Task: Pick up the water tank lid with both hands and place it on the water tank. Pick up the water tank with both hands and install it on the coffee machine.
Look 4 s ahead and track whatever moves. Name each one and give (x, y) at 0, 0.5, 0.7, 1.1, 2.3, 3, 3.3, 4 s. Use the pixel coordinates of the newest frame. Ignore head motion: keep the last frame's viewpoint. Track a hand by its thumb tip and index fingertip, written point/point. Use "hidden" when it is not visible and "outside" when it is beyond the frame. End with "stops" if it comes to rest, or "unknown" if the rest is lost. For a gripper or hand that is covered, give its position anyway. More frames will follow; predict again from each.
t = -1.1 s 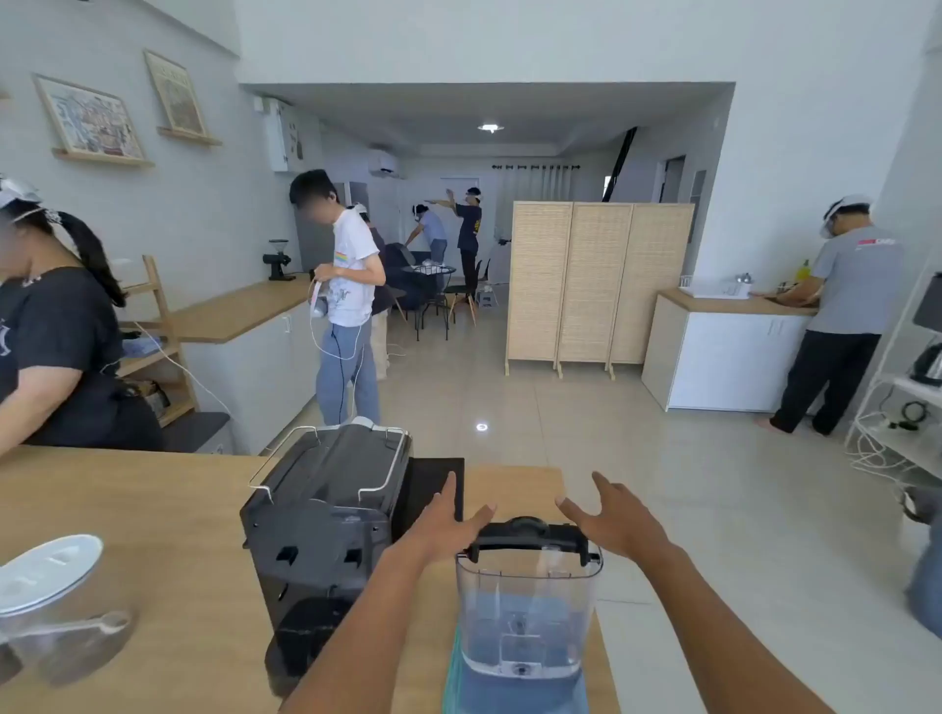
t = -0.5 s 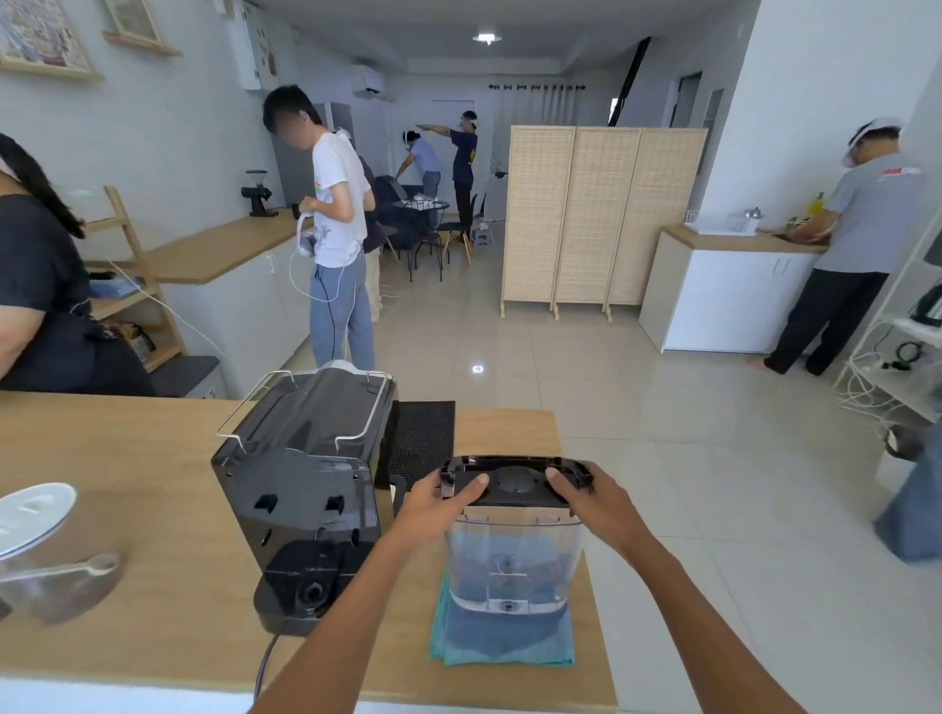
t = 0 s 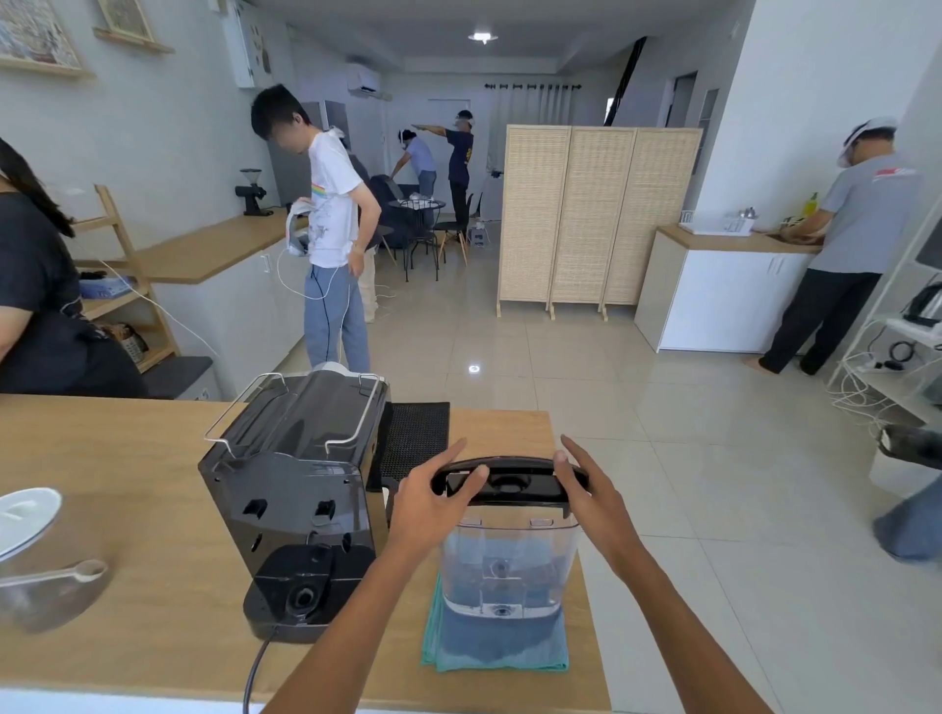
black water tank lid: (509, 478) (510, 488) (510, 496) (510, 499) (396, 494) (242, 482) (252, 475) (254, 489)
clear plastic water tank: (505, 556) (505, 556) (505, 556) (505, 556) (395, 573) (231, 562) (241, 557) (243, 567)
left hand: (487, 466)/(464, 439) (478, 477)/(454, 438) (486, 511)/(458, 453) (494, 530)/(453, 451) (373, 558)/(325, 446) (221, 532)/(184, 436) (233, 516)/(187, 433) (230, 533)/(187, 458)
right hand: (561, 453)/(562, 433) (558, 478)/(571, 445) (545, 506)/(573, 456) (534, 530)/(572, 460) (428, 542)/(487, 442) (258, 539)/(339, 433) (272, 531)/(346, 432) (264, 535)/(345, 448)

